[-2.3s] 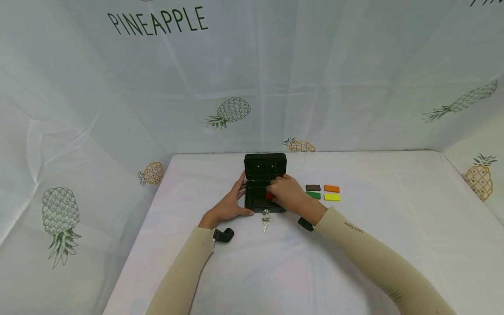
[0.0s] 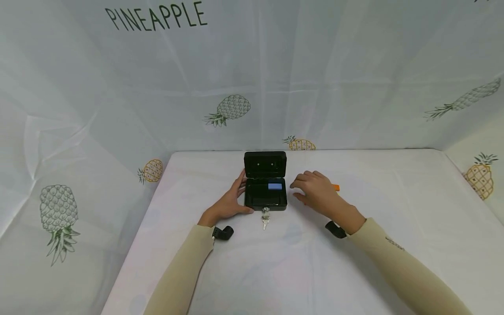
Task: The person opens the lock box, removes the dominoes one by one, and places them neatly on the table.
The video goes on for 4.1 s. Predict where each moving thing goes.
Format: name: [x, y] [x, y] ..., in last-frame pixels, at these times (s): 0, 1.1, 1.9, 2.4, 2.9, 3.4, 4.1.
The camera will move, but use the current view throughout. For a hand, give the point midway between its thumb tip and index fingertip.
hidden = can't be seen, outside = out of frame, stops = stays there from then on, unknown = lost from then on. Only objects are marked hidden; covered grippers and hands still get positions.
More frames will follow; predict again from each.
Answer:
blue domino: [275, 186] hidden [271, 193] [277, 187] [290, 185] [306, 186] [327, 195]
right hand: [295, 194] [274, 192] [274, 194] [282, 190] [296, 187] [313, 189] [334, 200]

